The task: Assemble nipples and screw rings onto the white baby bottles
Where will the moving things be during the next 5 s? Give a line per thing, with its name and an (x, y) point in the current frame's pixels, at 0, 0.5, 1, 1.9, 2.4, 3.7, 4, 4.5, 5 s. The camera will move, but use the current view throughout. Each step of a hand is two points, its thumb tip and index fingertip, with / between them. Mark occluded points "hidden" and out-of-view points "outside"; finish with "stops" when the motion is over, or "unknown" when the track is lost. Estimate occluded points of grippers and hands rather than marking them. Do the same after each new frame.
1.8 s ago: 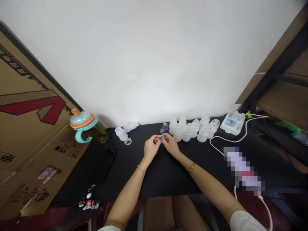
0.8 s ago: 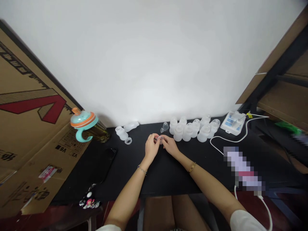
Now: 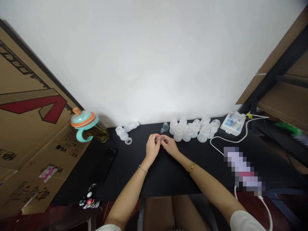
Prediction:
left hand: (159, 138)/(160, 137) (158, 137)/(159, 135) (157, 137)/(158, 137) (159, 137)/(159, 138) (158, 137)/(159, 137) (160, 137)/(159, 137) (159, 138)/(158, 138) (155, 133)/(157, 134) (157, 134)/(158, 134)
right hand: (161, 140)/(157, 138) (161, 140)/(159, 136) (161, 139)/(158, 136) (162, 139)/(158, 137) (162, 140)/(159, 135) (163, 137)/(162, 141) (162, 138)/(164, 144) (162, 133)/(159, 133) (161, 136)/(161, 130)

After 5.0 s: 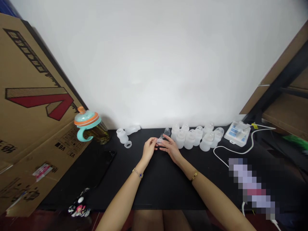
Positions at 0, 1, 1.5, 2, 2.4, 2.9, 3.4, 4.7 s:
translucent screw ring with clear nipple: (160, 141) (161, 141) (157, 150) (157, 149) (157, 149) (157, 148) (164, 138) (161, 139)
white baby bottle: (123, 136) (123, 136) (123, 136) (122, 135) (122, 135) (129, 133) (151, 137) (152, 138)
left hand: (158, 139)/(158, 140) (159, 138)/(158, 142) (129, 131)/(118, 129) (127, 134)/(116, 133) (126, 134)/(118, 134) (127, 129)/(127, 129) (149, 132)/(152, 133) (152, 135)/(152, 133)
right hand: (162, 141)/(162, 135) (163, 138)/(162, 139) (157, 154)/(155, 146) (158, 152)/(156, 143) (158, 153)/(156, 144) (158, 152)/(156, 144) (166, 137)/(163, 134) (161, 140)/(163, 136)

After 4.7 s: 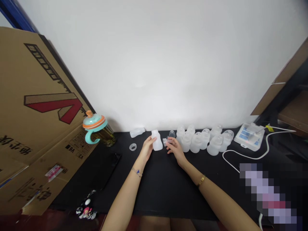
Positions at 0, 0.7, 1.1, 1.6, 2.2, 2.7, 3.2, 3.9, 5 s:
translucent screw ring with clear nipple: (166, 142) (164, 149) (164, 149) (164, 147) (171, 139) (167, 142) stops
white baby bottle: (157, 141) (157, 140) (158, 141) (158, 141) (166, 147) (168, 149) stops
left hand: (157, 137)/(157, 136) (160, 142)/(154, 137) (160, 141)/(154, 134) (160, 141)/(157, 135) (168, 149)/(165, 138) (169, 150)/(168, 142) (169, 150)/(170, 142) (169, 149)/(169, 141) (168, 147)/(168, 141)
right hand: (166, 143)/(168, 139) (162, 152)/(164, 143) (161, 153)/(165, 147) (163, 149)/(164, 145) (171, 142)/(173, 136) (168, 145)/(168, 138) stops

